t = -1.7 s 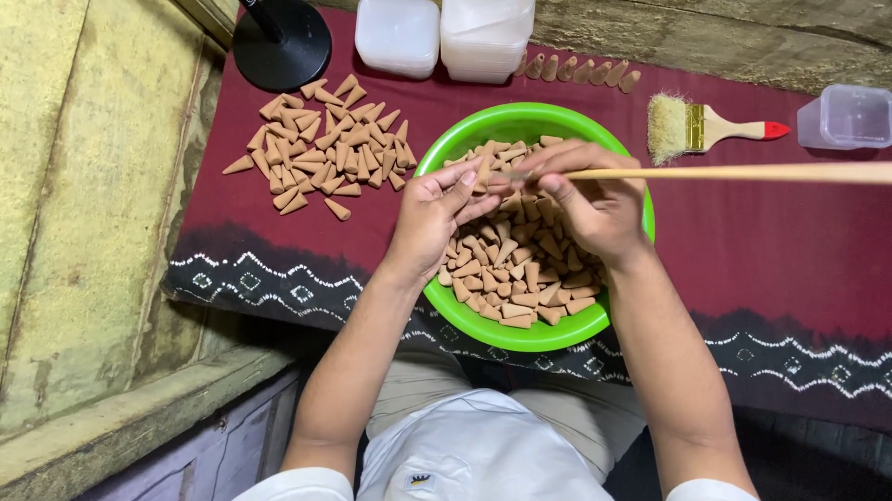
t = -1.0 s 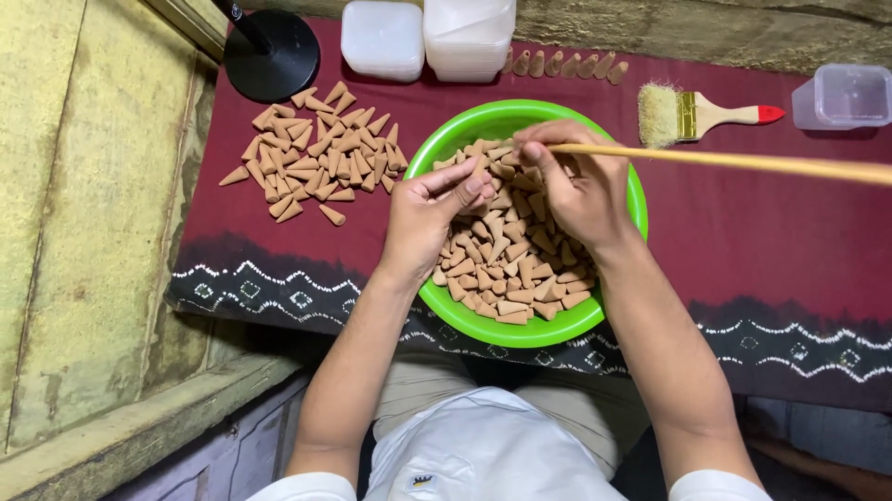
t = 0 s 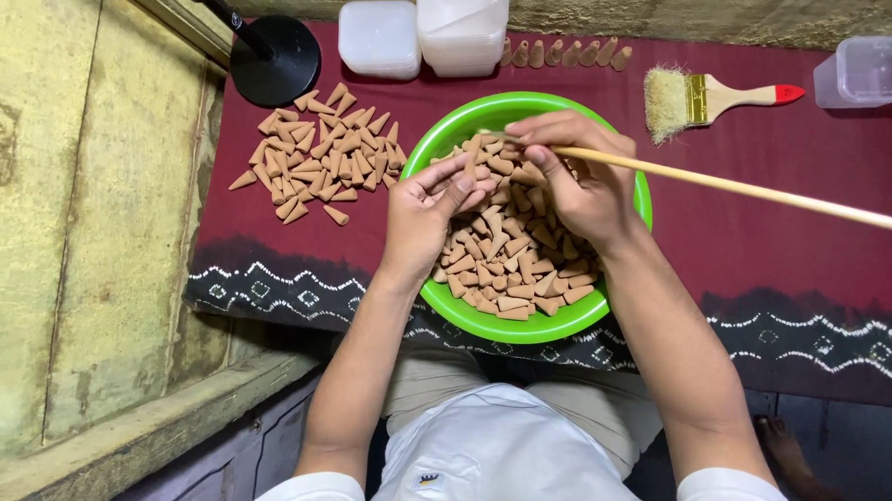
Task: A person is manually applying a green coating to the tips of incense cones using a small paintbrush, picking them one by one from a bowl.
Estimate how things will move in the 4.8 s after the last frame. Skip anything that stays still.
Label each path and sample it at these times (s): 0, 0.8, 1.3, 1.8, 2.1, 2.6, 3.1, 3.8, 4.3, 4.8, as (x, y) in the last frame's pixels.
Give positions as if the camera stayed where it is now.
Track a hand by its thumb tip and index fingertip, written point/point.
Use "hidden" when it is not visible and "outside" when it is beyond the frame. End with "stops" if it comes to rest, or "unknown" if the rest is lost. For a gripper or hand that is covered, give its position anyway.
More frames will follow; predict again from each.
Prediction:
thin long-handled wooden paintbrush: (683, 175) (665, 153) (659, 185) (658, 201) (652, 157) (644, 149) (652, 160) (654, 130) (663, 127) (652, 121)
tan incense cone: (471, 159) (467, 174) (464, 177) (470, 176) (471, 175) (475, 180) (467, 176) (474, 181) stops
left hand: (473, 175)/(470, 151) (464, 173)/(477, 154) (460, 173)/(473, 154) (463, 174)/(471, 156) (467, 174)/(476, 154) (475, 181)/(471, 161) (487, 191)/(464, 164) (483, 188)/(474, 172) stops
right hand: (520, 139)/(520, 140) (514, 178)/(515, 181) (511, 171)/(506, 172) (511, 168)/(506, 174) (510, 177)/(509, 185) (519, 175)/(518, 184) (529, 165)/(523, 173) (526, 145)/(523, 153) (525, 148)/(523, 154) (509, 153)/(511, 159)

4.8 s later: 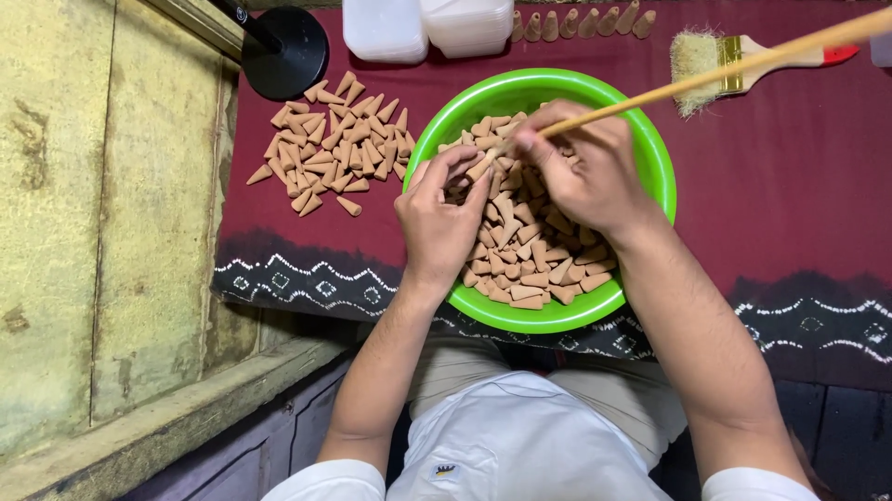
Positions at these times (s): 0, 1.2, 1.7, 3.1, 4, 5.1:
thin long-handled wooden paintbrush: (669, 90) (686, 112) (668, 207) stops
tan incense cone: (481, 166) (481, 160) (457, 158) (467, 154) stops
left hand: (483, 172)/(472, 153) (493, 172)/(473, 145) (445, 141)/(465, 147) (456, 144)/(469, 144) stops
right hand: (514, 134)/(516, 140) (532, 117)/(527, 112) (502, 175)/(507, 173) (528, 139)/(539, 160) (519, 155)/(533, 177) (527, 138)/(544, 161)

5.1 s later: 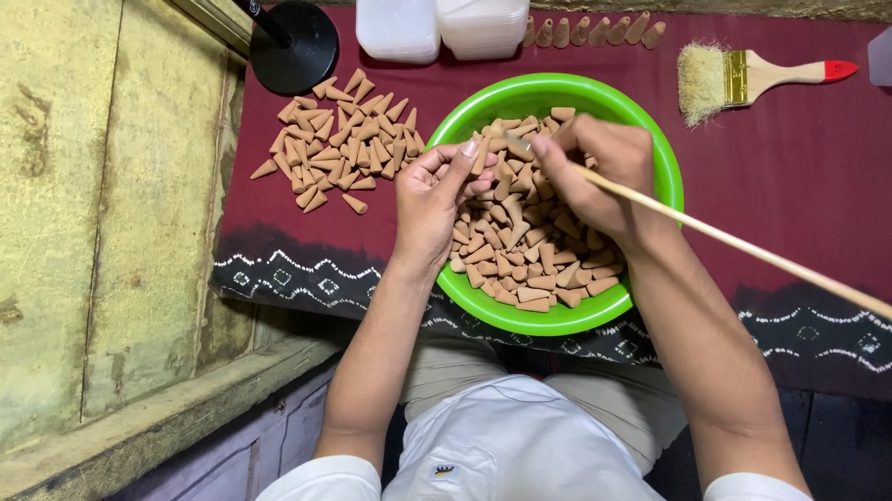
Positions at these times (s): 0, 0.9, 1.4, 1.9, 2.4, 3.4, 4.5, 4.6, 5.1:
thin long-handled wooden paintbrush: (683, 218) (686, 208) (684, 224) (676, 223) (686, 217) (746, 206) (718, 273) (721, 274) (732, 283)
tan incense cone: (479, 156) (476, 155) (480, 157) (480, 155) (477, 160) (410, 135) (363, 186) stops
left hand: (472, 146)/(480, 150) (467, 144)/(476, 141) (472, 145)/(480, 142) (472, 149)/(481, 135) (472, 151)/(480, 129) (390, 156)/(391, 150) (370, 221)/(385, 205) (391, 223)/(397, 210) (427, 221)/(421, 183)
right hand: (540, 142)/(556, 165) (535, 147)/(551, 172) (536, 142)/(556, 163) (517, 174)/(538, 190) (562, 103)/(578, 134) (662, 89)/(665, 110) (692, 202)/(690, 186) (694, 201)/(692, 187) (685, 222)/(693, 194)

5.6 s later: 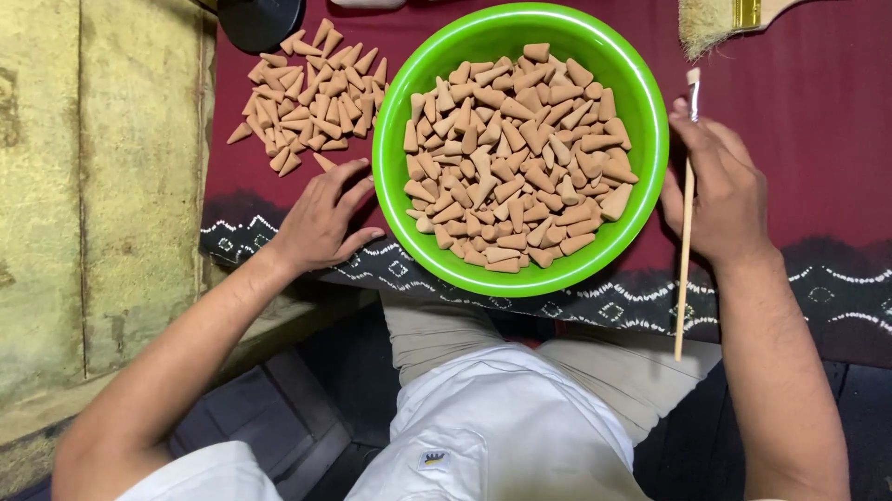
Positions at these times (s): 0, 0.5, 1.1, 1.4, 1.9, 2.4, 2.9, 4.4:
thin long-handled wooden paintbrush: (687, 214) (687, 214) (686, 220) (675, 224) (678, 222) (689, 252) (667, 231) (665, 227)
left hand: (382, 231)/(371, 177) (383, 235)/(381, 172) (376, 234)/(369, 171) (378, 238)/(373, 173) (362, 231)/(359, 170) (355, 207)/(355, 166) (383, 152)/(384, 135) (510, 72)/(518, 71)
right hand: (666, 162)/(676, 116) (653, 161)/(666, 110) (658, 162)/(660, 118) (643, 168)/(652, 130) (648, 164)/(664, 156) (660, 184)/(676, 147) (640, 169)/(653, 154) (632, 175)/(641, 156)

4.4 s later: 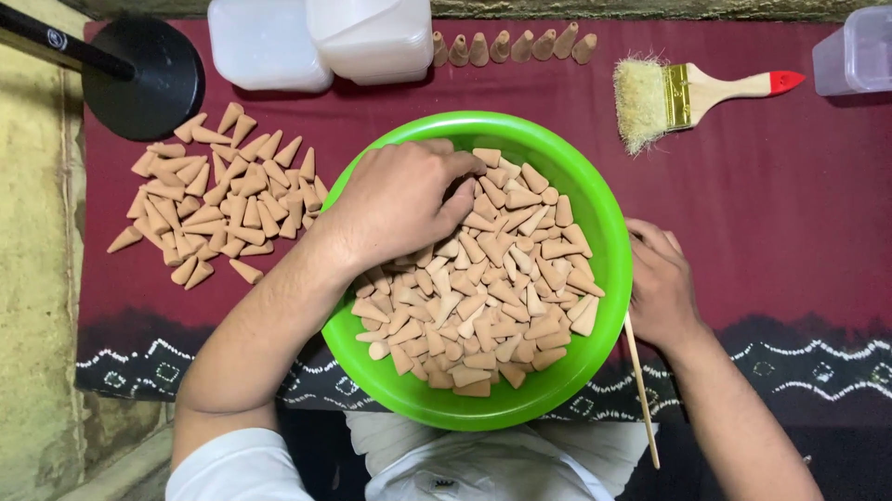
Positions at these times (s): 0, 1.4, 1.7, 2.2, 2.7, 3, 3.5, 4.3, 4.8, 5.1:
thin long-handled wooden paintbrush: (629, 327) (704, 151) (680, 210) (643, 253) (648, 234) (658, 225) (677, 225) (673, 222) (656, 225) (663, 211)
tan incense cone: hidden (451, 139) (449, 140) (449, 130) (439, 163) hidden hidden hidden hidden hidden
left hand: (468, 188)/(473, 180) (429, 123)/(426, 126) (425, 119)/(430, 120) (446, 126)/(466, 88) (449, 137)/(455, 130) (474, 168)/(478, 169) (485, 247)/(514, 214) (457, 153)/(469, 106) (462, 150)/(474, 135) (474, 183)/(488, 172)
right hand: (590, 271)/(597, 250) (590, 116)/(555, 116) (583, 176)/(563, 164) (495, 159)/(513, 156) (518, 172)/(531, 162) (549, 165)/(554, 154) (544, 155)/(547, 155) (554, 159)/(559, 163) (552, 179)/(559, 171) (563, 161)/(567, 158)

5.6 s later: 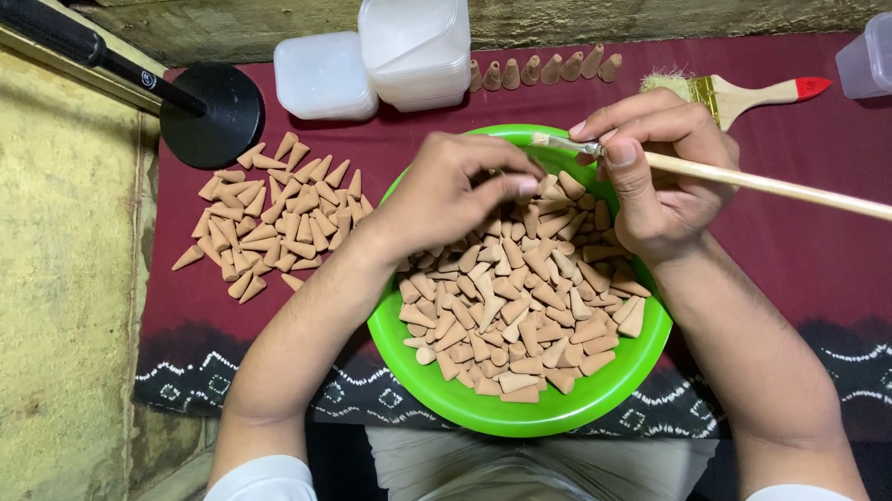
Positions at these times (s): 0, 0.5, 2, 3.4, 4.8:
thin long-handled wooden paintbrush: (732, 177) (726, 173) (744, 167) (748, 158) (781, 157)
left hand: (537, 188)/(545, 179) (520, 147)/(535, 121) (548, 321)/(583, 277) (547, 303)/(571, 282) (562, 309)/(566, 283)
right hand: (618, 138)/(615, 140) (598, 131)/(597, 137) (608, 122)/(604, 130) (614, 114)/(607, 127) (627, 112)/(612, 123)

